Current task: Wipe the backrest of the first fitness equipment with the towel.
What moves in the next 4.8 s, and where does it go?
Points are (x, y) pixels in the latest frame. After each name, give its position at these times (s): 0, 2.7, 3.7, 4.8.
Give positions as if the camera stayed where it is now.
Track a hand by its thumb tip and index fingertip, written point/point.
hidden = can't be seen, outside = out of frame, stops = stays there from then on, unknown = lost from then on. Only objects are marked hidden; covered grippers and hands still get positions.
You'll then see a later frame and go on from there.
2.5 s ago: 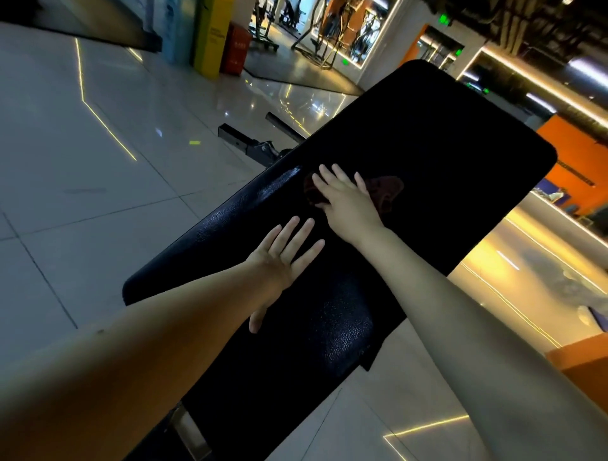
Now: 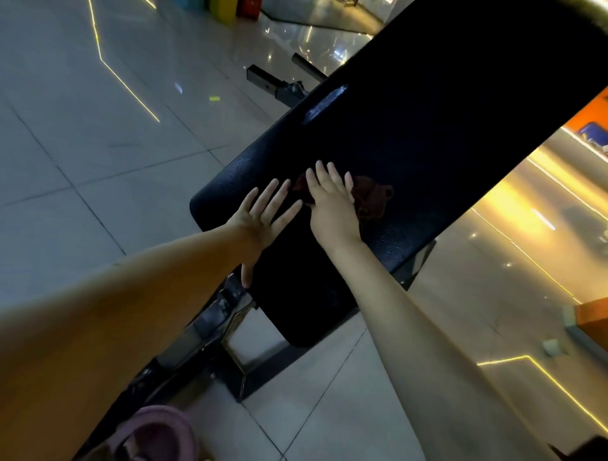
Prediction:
dark red-brown towel: (353, 197) (307, 277) hidden hidden
left hand: (252, 288)/(295, 194) (232, 283)/(259, 206) unknown
right hand: (320, 197)/(312, 161) (278, 303)/(253, 271) unknown

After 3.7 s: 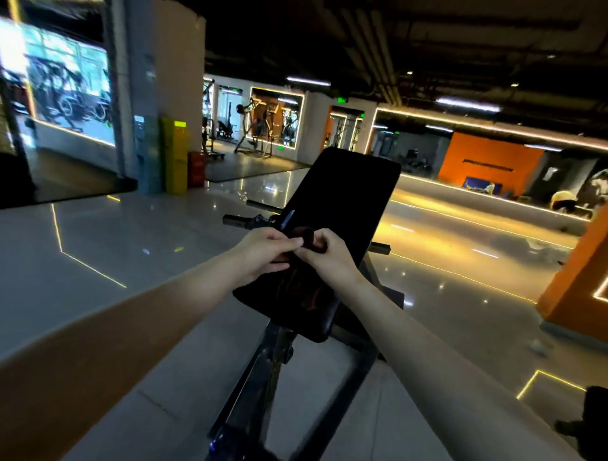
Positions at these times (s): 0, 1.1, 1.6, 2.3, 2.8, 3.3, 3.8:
dark red-brown towel: (302, 266) (160, 224) outside (29, 133) (129, 138) (202, 153) (294, 172)
left hand: (303, 242)/(295, 247) (117, 158)/(129, 157) outside outside/(18, 93) (116, 123)/(121, 113) (199, 138)/(204, 133) (291, 156)/(292, 152)
right hand: (294, 249)/(307, 248) (202, 172)/(193, 174) outside (51, 96)/(68, 109) (139, 127)/(152, 120) (210, 145)/(221, 139) (306, 169)/(315, 164)

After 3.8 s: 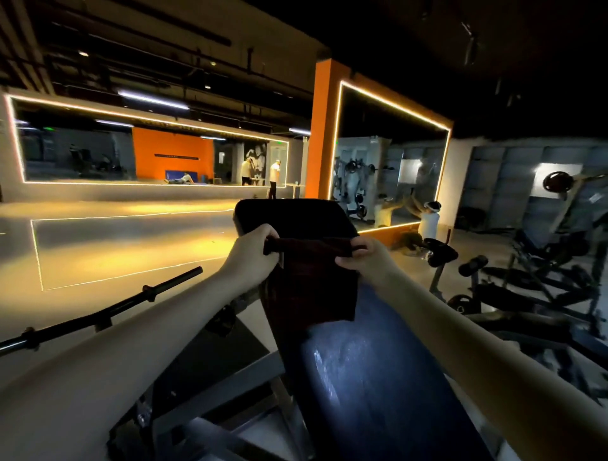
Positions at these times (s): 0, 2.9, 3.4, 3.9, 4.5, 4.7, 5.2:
dark red-brown towel: (310, 279) (266, 226) (271, 253) (276, 259) (282, 258) (287, 278) (288, 271)
right hand: (336, 264)/(345, 249) (252, 219)/(253, 199) (257, 258)/(258, 231) (260, 271)/(264, 242) (268, 253)/(272, 228) (269, 285)/(276, 256) (272, 266)/(282, 241)

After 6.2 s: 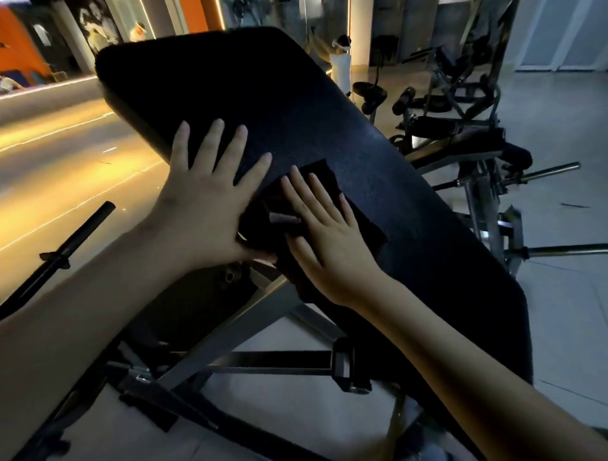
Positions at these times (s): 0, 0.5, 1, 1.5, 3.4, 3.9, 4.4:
dark red-brown towel: (312, 223) (324, 242) (365, 285) (356, 269) (393, 170) (409, 139) (410, 139)
left hand: (277, 244)/(268, 141) (290, 252)/(289, 154) (293, 262)/(281, 175) (337, 326)/(351, 243) (361, 121)/(382, 71) (357, 92)/(365, 95) (357, 60)/(370, 73)
right hand: (291, 230)/(284, 175) (298, 235)/(298, 183) (351, 303)/(343, 244) (349, 291)/(352, 199) (482, 121)/(481, 77) (504, 42)/(508, 65) (482, 70)/(470, 74)

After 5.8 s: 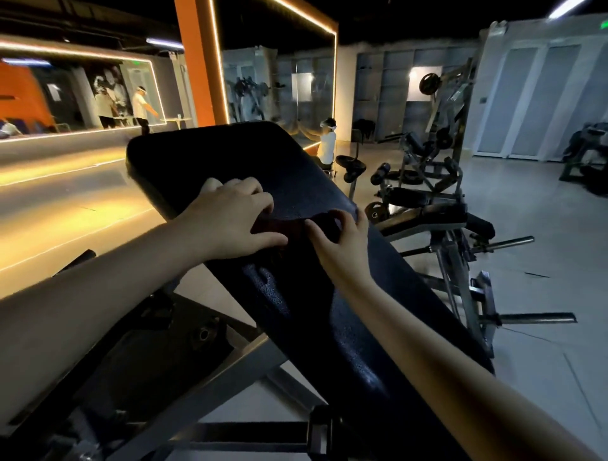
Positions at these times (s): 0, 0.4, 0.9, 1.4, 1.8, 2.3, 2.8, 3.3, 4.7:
dark red-brown towel: (299, 252) (299, 236) (325, 280) (318, 272) (310, 297) (341, 263) (332, 317) (346, 319) (364, 363)
left hand: (292, 239)/(274, 209) (258, 285)/(267, 205) (262, 292)/(275, 208) (273, 316)/(295, 229) (277, 324)/(300, 233) (276, 326)/(300, 235) (298, 345)/(320, 254) (306, 342)/(319, 251) (345, 348)/(357, 289)
right hand: (302, 222)/(320, 217) (267, 236)/(292, 207) (305, 307)/(301, 262) (312, 283)/(319, 243) (327, 316)/(301, 266) (344, 269)/(338, 234) (338, 327)/(330, 301) (350, 331)/(345, 303) (367, 375)/(371, 335)

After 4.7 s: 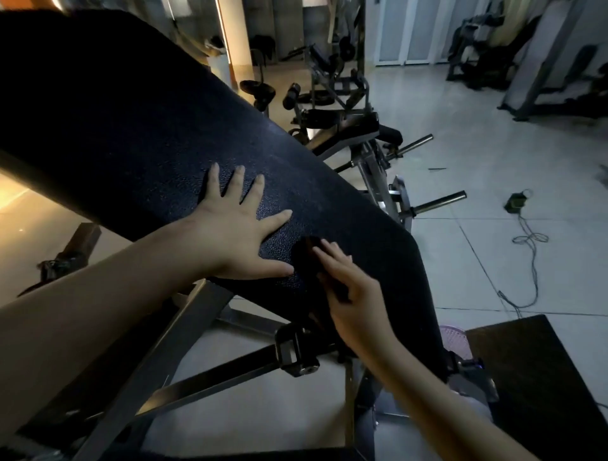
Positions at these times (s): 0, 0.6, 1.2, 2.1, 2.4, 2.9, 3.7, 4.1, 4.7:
dark red-brown towel: (313, 271) (372, 284) (372, 261) (355, 248) (318, 246) (351, 253) (396, 271) (367, 282) (413, 301)
left hand: (292, 263)/(291, 203) (297, 251)/(297, 201) (295, 246)/(288, 194) (307, 289)/(291, 198) (293, 306)/(291, 201) (295, 306)/(292, 204) (328, 326)/(332, 234) (353, 346)/(353, 258) (371, 344)/(363, 262)
right hand: (319, 281)/(315, 243) (377, 292)/(370, 261) (376, 267)/(371, 236) (361, 249)/(356, 222) (316, 263)/(313, 222) (356, 252)/(350, 226) (400, 277)/(392, 249) (366, 293)/(361, 255) (418, 310)/(408, 278)

